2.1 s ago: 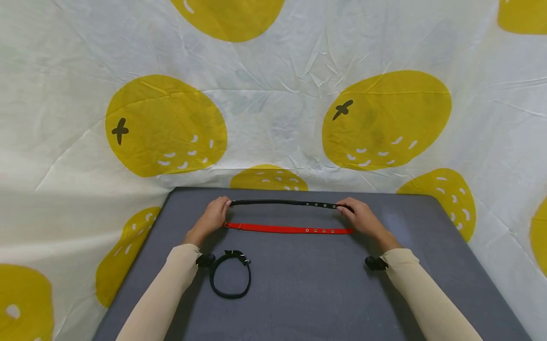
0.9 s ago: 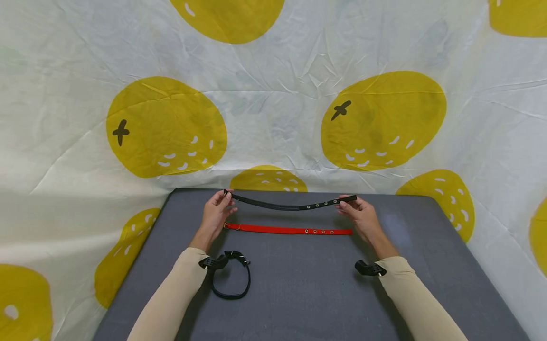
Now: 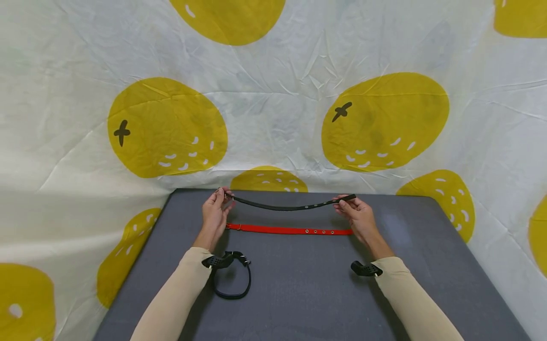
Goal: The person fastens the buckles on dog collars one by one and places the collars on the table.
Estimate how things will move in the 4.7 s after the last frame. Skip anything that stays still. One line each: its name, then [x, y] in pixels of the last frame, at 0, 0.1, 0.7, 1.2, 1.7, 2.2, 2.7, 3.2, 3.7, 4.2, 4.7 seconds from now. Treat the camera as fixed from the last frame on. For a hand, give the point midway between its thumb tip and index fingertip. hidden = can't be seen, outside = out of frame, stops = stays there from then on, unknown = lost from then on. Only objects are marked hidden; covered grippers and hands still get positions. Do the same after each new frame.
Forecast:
black dog collar with metal buckle: [289, 208] [289, 209] [291, 208] [287, 221] [286, 228] [290, 236] [294, 236] [292, 234] [286, 241] [286, 241] [285, 246]
left hand: [229, 189] [230, 189] [239, 190] [245, 186] [251, 187] [266, 193] [284, 199] [294, 207] [295, 212] [298, 212] [289, 204]
right hand: [345, 201] [345, 200] [347, 192] [335, 190] [326, 195] [316, 203] [309, 208] [305, 213] [299, 216] stops

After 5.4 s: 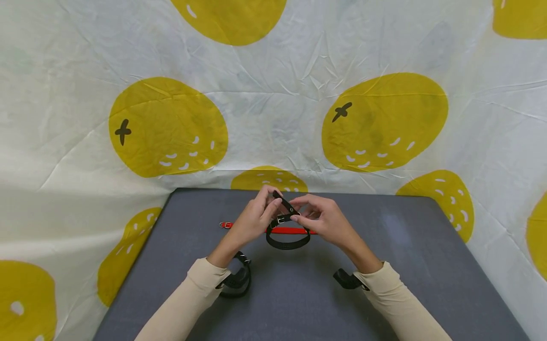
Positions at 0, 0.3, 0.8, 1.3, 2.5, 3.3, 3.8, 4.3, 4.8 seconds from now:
left hand: [288, 201] [294, 213] [295, 217] [295, 215] [295, 216] [290, 209] [295, 212] [290, 208] [289, 208]

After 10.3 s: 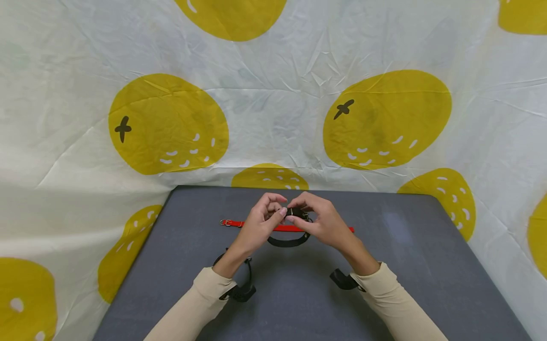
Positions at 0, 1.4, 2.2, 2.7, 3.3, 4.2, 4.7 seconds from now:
black dog collar with metal buckle: [288, 243] [292, 247] [297, 257] [295, 260] [289, 260] [285, 267] [284, 272]
left hand: [291, 206] [290, 213] [292, 219] [289, 220] [284, 221] [276, 230] [275, 236]
right hand: [293, 217] [303, 211] [298, 216] [299, 218] [306, 220] [306, 229] [304, 236]

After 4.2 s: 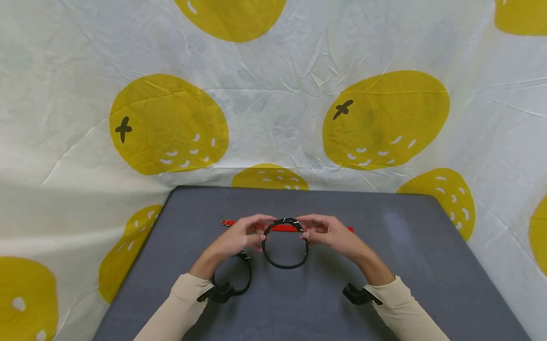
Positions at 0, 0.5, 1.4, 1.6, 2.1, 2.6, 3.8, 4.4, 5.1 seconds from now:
black dog collar with metal buckle: [285, 266] [284, 272] [280, 286] [281, 288] [284, 292] stops
left hand: [276, 230] [275, 235] [273, 252] [273, 254] [277, 256] [272, 249] [240, 219] [237, 225] [234, 222]
right hand: [306, 228] [304, 235] [300, 252] [300, 254] [302, 258] [309, 255] [338, 230] [347, 231] [348, 228]

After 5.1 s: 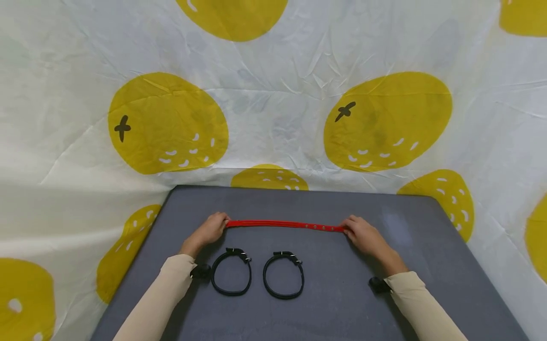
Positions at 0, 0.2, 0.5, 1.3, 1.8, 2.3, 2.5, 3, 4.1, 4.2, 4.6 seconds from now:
red dog collar with metal buckle: [287, 224] [287, 222] [289, 225] [285, 236] [287, 235] [290, 239] [291, 238] [290, 234] [291, 229] [291, 227] [294, 232]
left hand: [233, 223] [233, 221] [235, 213] [243, 202] [259, 193] [276, 202] [281, 202] [291, 213] [298, 222] [299, 222] [297, 216]
right hand: [348, 231] [348, 230] [348, 222] [340, 210] [329, 203] [315, 205] [310, 207] [302, 212] [299, 215] [298, 217] [300, 221]

